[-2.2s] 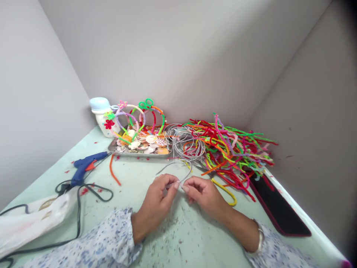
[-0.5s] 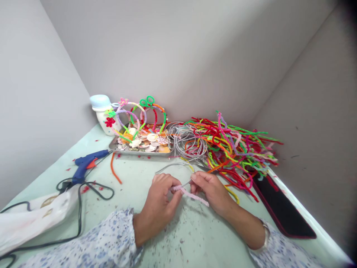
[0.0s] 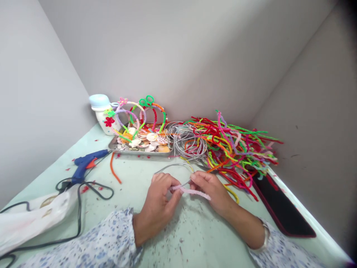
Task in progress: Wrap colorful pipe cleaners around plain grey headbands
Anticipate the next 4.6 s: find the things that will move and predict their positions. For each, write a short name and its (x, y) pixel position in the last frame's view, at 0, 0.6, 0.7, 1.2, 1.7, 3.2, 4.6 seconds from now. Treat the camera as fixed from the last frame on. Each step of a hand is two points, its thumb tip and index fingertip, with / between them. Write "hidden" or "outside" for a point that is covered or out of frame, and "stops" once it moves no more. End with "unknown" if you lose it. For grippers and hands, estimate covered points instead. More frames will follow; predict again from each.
plain grey headband: (189, 168) (189, 165) (190, 165) (189, 163) (189, 162) stops
pale pink pipe cleaner: (191, 192) (187, 185) (186, 183) (185, 183) (183, 180) stops

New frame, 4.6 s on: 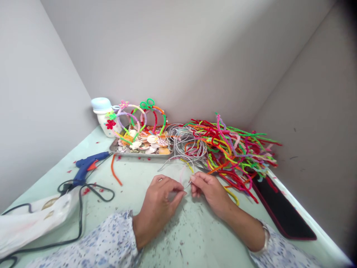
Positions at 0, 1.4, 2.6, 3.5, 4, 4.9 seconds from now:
pale pink pipe cleaner: (182, 181) (184, 184) (185, 191) (186, 199) stops
right hand: (190, 176)/(193, 189) (192, 176)/(194, 189) (195, 172)/(194, 181) stops

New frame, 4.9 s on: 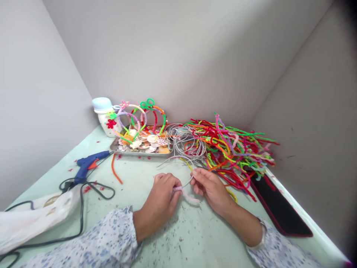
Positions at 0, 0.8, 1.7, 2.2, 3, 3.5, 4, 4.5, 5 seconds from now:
pale pink pipe cleaner: (186, 195) (187, 192) (181, 183) (179, 181) (179, 184) (179, 185) (180, 183) (179, 187) (180, 186)
right hand: (193, 171)/(193, 180) (192, 172)/(193, 182) (192, 172)/(192, 180) (190, 174)/(192, 182) (189, 175)/(190, 182) (189, 178)/(190, 184) (190, 174)/(191, 183) (194, 171)/(193, 180) (193, 171)/(193, 180)

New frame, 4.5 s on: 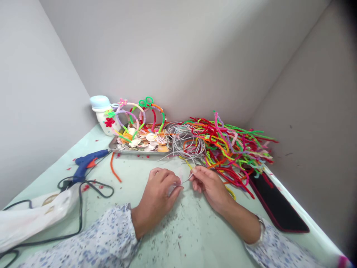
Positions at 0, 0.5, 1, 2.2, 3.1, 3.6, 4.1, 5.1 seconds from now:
pale pink pipe cleaner: (178, 185) (178, 184) (180, 184) (181, 186) (184, 192) stops
left hand: (180, 186)/(181, 185) (180, 185)/(183, 184) (180, 184)/(183, 184) (179, 182)/(181, 185) (180, 184)/(181, 189) stops

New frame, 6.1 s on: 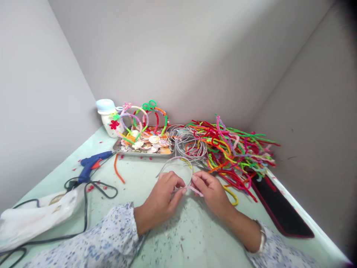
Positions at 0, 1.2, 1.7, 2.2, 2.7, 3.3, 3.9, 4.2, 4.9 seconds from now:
pale pink pipe cleaner: (191, 188) (188, 193) (187, 192) (186, 189) (186, 186) (187, 183) (187, 182) (184, 187) (181, 184)
right hand: (192, 176)/(193, 186) (191, 187)/(184, 187) (192, 188)/(185, 189) (191, 188)/(185, 188) (189, 188)/(185, 185) (190, 185)/(186, 186) (188, 185)/(189, 192) (190, 183)/(187, 186) (189, 186)/(188, 190)

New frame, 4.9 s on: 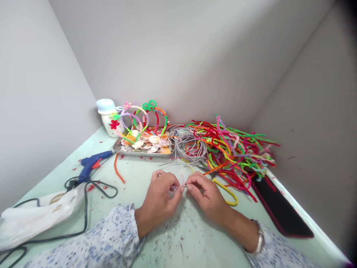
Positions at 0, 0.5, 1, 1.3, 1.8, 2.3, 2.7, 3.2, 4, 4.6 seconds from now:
left hand: (181, 187)/(178, 192) (179, 188)/(178, 195) (179, 185)/(179, 190) (179, 185)/(177, 187) (180, 184)/(184, 186) (182, 184)/(185, 182) (183, 184)/(185, 181) (182, 184)/(184, 181) (182, 183)/(182, 186) (180, 181)/(183, 185)
right hand: (189, 185)/(188, 189) (187, 188)/(186, 190) (189, 185)/(186, 180) (189, 183)/(189, 185) stops

